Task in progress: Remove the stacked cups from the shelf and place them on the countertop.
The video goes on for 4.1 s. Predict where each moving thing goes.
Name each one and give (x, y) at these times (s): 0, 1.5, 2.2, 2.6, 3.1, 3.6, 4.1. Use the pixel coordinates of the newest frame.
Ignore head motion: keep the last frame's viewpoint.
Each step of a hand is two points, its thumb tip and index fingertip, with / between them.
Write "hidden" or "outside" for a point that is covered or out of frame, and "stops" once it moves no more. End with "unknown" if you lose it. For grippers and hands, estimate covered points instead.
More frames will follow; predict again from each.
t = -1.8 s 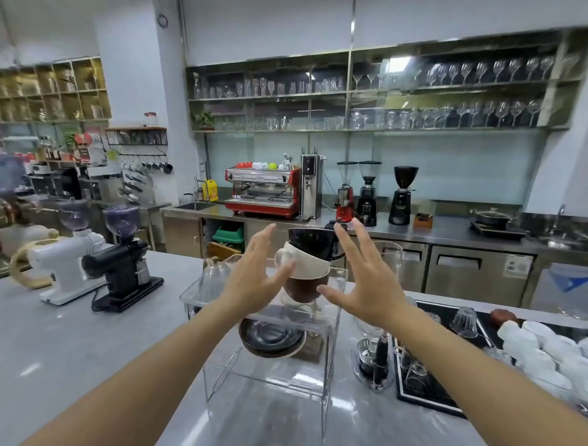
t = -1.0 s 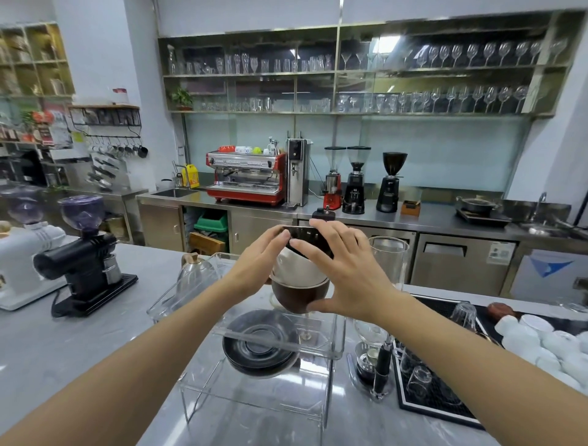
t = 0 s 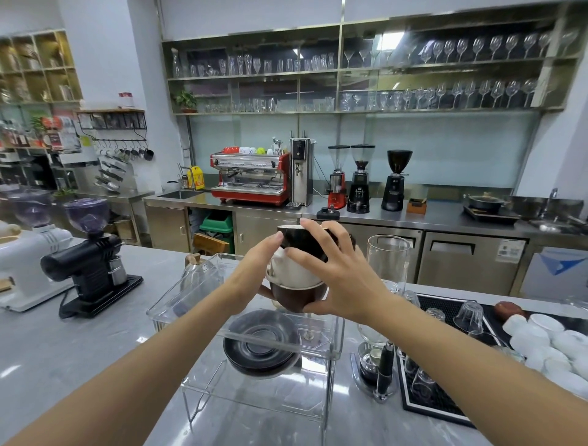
black cup with white interior: (307, 240) (473, 292) (433, 404) (421, 411) (417, 407) (410, 400) (408, 401)
white cup: (295, 270) (461, 334) outside outside outside outside outside
brown cup with white interior: (297, 297) (441, 357) outside outside outside outside outside
left hand: (281, 230)/(298, 237) (450, 280)/(465, 282) (417, 409)/(409, 380) (407, 420)/(398, 395) (401, 414)/(396, 389) (397, 412)/(386, 385) (394, 413)/(381, 387)
right hand: (296, 301)/(288, 249) (461, 369)/(456, 303) outside/(422, 428) outside/(412, 436) outside/(411, 431) outside/(404, 425) (411, 443)/(402, 425)

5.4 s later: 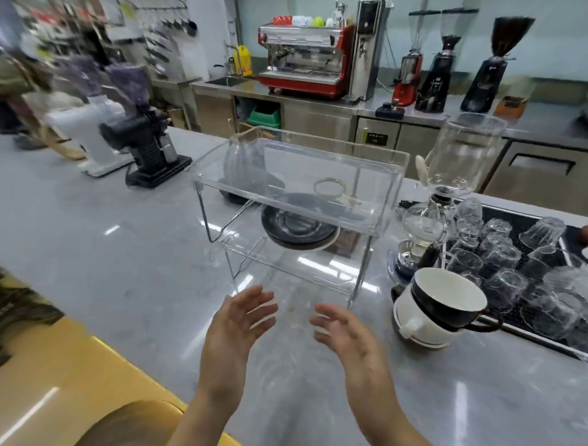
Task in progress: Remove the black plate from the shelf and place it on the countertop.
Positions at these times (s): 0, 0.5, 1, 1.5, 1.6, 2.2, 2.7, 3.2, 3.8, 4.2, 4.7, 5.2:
black saucer: (300, 221) (300, 221) (300, 221) (296, 219) (297, 220) (292, 222) (263, 247) (238, 308) (301, 388) (395, 424) (518, 440) (540, 418)
brown saucer: hidden hidden (288, 245) (291, 248) (291, 249) (286, 253) (257, 287) (227, 362) hidden hidden hidden hidden
white saucer: (303, 248) hidden hidden hidden hidden hidden (252, 291) (216, 367) (303, 434) outside outside outside
left hand: (231, 295)/(260, 289) (216, 248)/(243, 243) (246, 210)/(259, 201) (264, 192)/(278, 195) (262, 188)/(280, 196) (247, 192)/(274, 192) (203, 219)/(242, 219) (172, 274)/(212, 272) (247, 331)/(280, 338) (339, 356)/(365, 364) (454, 376)/(495, 381) (485, 367)/(507, 365)
right hand: (321, 322)/(315, 310) (309, 253)/(294, 238) (332, 219)/(327, 212) (338, 214)/(342, 209) (339, 218)/(330, 216) (329, 210)/(330, 203) (310, 241)/(315, 226) (289, 302)/(293, 279) (360, 401)/(350, 377) outside/(465, 430) outside outside

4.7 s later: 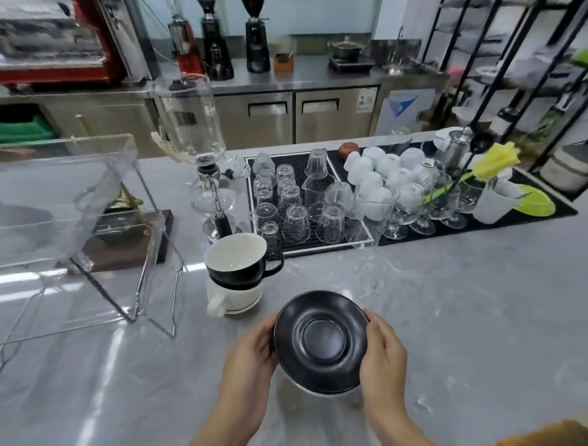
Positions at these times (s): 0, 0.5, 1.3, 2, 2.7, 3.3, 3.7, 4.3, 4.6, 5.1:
black saucer: (322, 340) (339, 308) (338, 286) (333, 285) (334, 284) (334, 285) (333, 285) (334, 284) (340, 291) (319, 328)
white saucer: (322, 394) (342, 354) hidden hidden hidden hidden hidden hidden hidden hidden
left hand: (266, 325)/(289, 310) (292, 298)/(306, 285) (302, 278)/(308, 266) (301, 285)/(299, 270) (301, 281)/(298, 298) (307, 281)/(299, 312) (306, 286)/(297, 315) (303, 284)/(297, 312) (306, 292)/(302, 321) (280, 330)/(269, 369)
right hand: (370, 323)/(357, 312) (376, 292)/(369, 279) (371, 267)/(363, 255) (363, 266)/(356, 253) (369, 261)/(370, 275) (361, 265)/(381, 286) (360, 269)/(386, 285) (365, 269)/(389, 289) (373, 276)/(399, 299) (357, 310)/(383, 341)

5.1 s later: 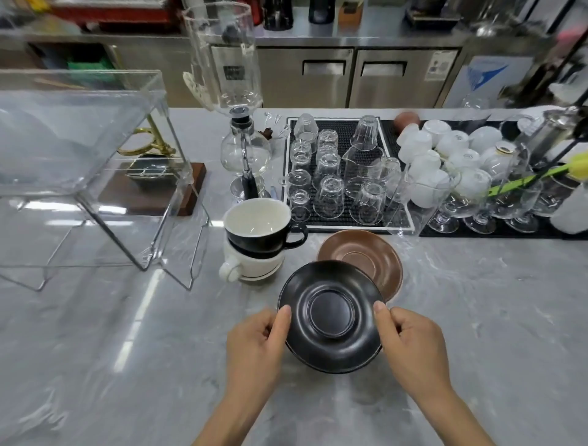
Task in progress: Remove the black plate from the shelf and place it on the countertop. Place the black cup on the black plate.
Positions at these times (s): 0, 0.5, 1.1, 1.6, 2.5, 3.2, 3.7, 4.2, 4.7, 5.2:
black cup with white interior: (258, 225) (258, 225) (258, 225) (258, 225) (258, 225) (258, 225) (256, 224) (260, 227) (255, 219) (230, 266)
black saucer: (331, 315) (260, 350) (228, 366) (229, 370) (225, 373) stops
left hand: (288, 309)/(267, 346) (207, 347)/(178, 389) (173, 365)/(138, 411) (176, 367)/(142, 411) (177, 325)/(152, 361) (212, 246)/(210, 252) (246, 251)/(228, 209) (246, 254)/(230, 214) (241, 252)/(223, 200) (210, 316)/(191, 247)
right hand: (376, 306)/(400, 346) (297, 342)/(319, 382) (262, 360)/(275, 401) (262, 362)/(276, 403) (281, 320)/(294, 359) (305, 259)/(305, 265) (302, 239)/(302, 224) (306, 246)/(304, 234) (307, 243)/(307, 228) (291, 292)/(280, 278)

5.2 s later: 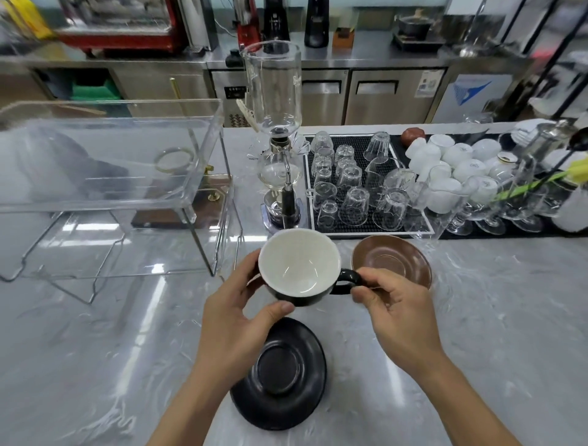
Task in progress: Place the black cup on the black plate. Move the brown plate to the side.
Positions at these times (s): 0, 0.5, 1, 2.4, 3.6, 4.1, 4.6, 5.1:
black cup with white interior: (300, 267) (273, 339) (273, 361) stops
brown saucer: (392, 265) (392, 265) (392, 265) (392, 265) (386, 273) (384, 276) (394, 282) (410, 331)
left hand: (290, 311)/(273, 250) (261, 395)/(248, 331) (259, 412)/(246, 349) (311, 329)/(310, 325) (363, 269)/(356, 289) (359, 268)/(353, 284) (368, 279)/(362, 299) (381, 331)/(378, 359)
right hand: (352, 288)/(345, 276) (328, 359)/(317, 354) (324, 387)/(313, 377) (379, 349)/(375, 345) (425, 266)/(436, 278) (421, 265)/(436, 280) (438, 273)/(453, 291) (461, 324)/(480, 348)

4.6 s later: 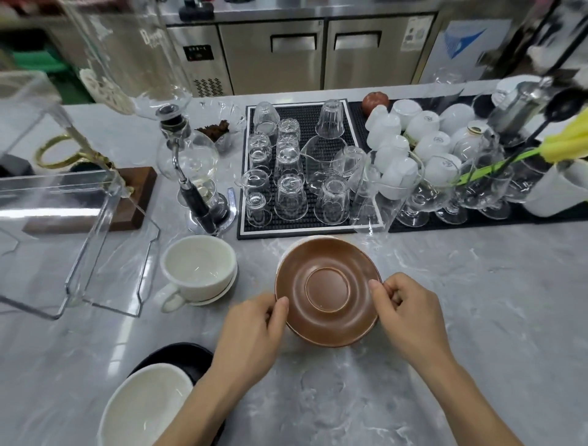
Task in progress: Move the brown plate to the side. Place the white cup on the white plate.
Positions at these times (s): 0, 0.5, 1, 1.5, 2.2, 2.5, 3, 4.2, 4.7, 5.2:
white cup: (198, 267) (198, 267) (198, 267) (198, 267) (198, 267) (198, 267) (198, 267) (201, 264) (227, 250) (310, 251)
brown saucer: (327, 291) (340, 352) (337, 392) stops
left hand: (284, 297)/(268, 328) (291, 363)/(275, 406) (292, 405)/outside (288, 406)/outside (291, 411)/outside (286, 408)/outside (173, 348)/(153, 391) (172, 311)/(165, 314) (191, 301)/(187, 304) (275, 286)/(272, 286)
right hand: (372, 284)/(387, 307) (390, 349)/(407, 381) (386, 394)/(409, 430) (378, 394)/(398, 427) (381, 389)/(408, 425) (365, 355)/(382, 388) (287, 311)/(302, 333) (234, 280)/(223, 279) (257, 275)/(249, 269) (334, 279)/(327, 272)

